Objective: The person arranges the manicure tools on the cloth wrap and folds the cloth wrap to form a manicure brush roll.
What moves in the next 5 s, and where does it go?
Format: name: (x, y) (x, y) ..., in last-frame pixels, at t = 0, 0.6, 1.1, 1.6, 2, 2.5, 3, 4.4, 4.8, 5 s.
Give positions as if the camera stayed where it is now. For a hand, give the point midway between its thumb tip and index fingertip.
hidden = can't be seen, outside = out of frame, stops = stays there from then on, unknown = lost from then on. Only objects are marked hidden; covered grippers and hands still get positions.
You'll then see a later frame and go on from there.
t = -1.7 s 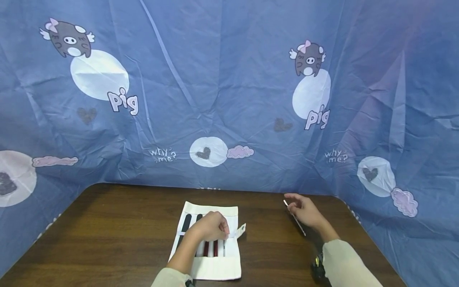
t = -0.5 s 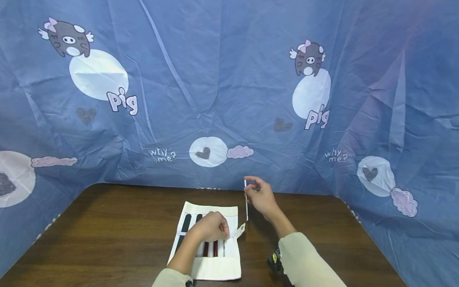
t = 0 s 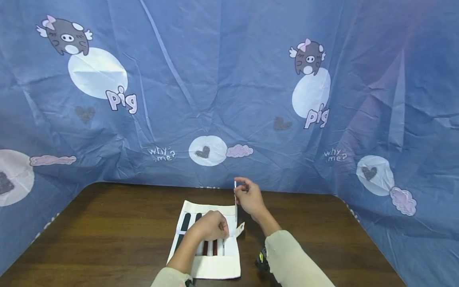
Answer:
thin silver manicure tool: (236, 203) (233, 213) (232, 218) (231, 221) (232, 225) (232, 228) (233, 232) (233, 241) (235, 234) (235, 234)
right hand: (233, 183) (230, 193) (230, 198) (229, 202) (229, 205) (229, 208) (229, 211) (231, 221) (232, 213) (234, 210)

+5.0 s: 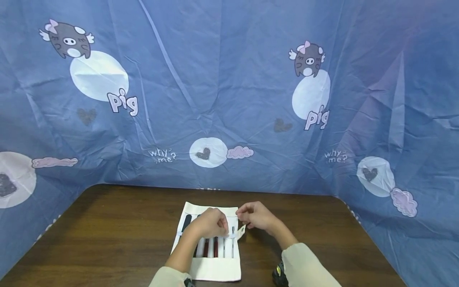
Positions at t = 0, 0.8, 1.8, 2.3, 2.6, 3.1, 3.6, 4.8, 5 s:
white cloth roll-up wrap: (208, 242) (207, 242) (207, 244) (210, 244) (210, 244) (213, 246) (216, 247) (222, 249) (228, 249)
left hand: (224, 228) (219, 214) (215, 216) (211, 219) (209, 222) (205, 228) (202, 234) (201, 256) (207, 260)
right hand: (235, 212) (220, 241) (211, 262) (225, 259) (230, 258) (221, 258) (219, 258) (230, 262) (239, 261)

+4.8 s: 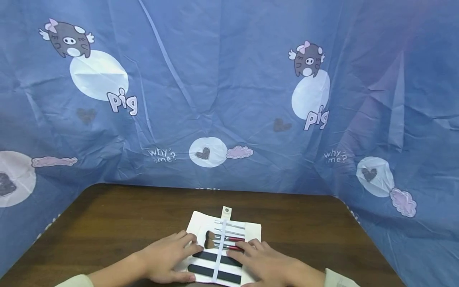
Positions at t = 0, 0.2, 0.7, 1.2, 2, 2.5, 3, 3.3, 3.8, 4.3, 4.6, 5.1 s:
white cloth roll-up wrap: (221, 249) (228, 248) (238, 250) (238, 250) (238, 242) (238, 238) (238, 238) (238, 237) (238, 238) (238, 237) (238, 237) (237, 233)
left hand: (200, 256) (207, 260) (218, 261) (211, 263) (205, 251) (203, 240) (203, 235) (202, 236) (203, 233) (213, 240) (213, 241) (213, 228)
right hand: (230, 262) (238, 261) (251, 260) (255, 265) (262, 255) (261, 240) (262, 235) (264, 235) (266, 232) (257, 241) (258, 240) (256, 229)

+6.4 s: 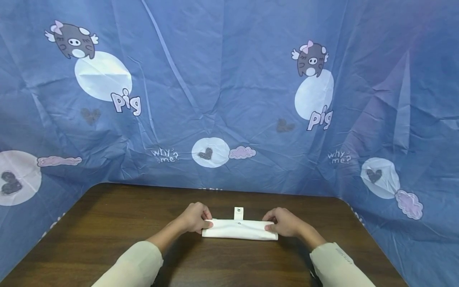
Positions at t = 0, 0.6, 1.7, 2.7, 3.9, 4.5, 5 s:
left hand: (210, 221) (217, 217) (218, 219) (223, 222) stops
right hand: (260, 222) (257, 219) (235, 206) (237, 211) (237, 218) (237, 219) unknown

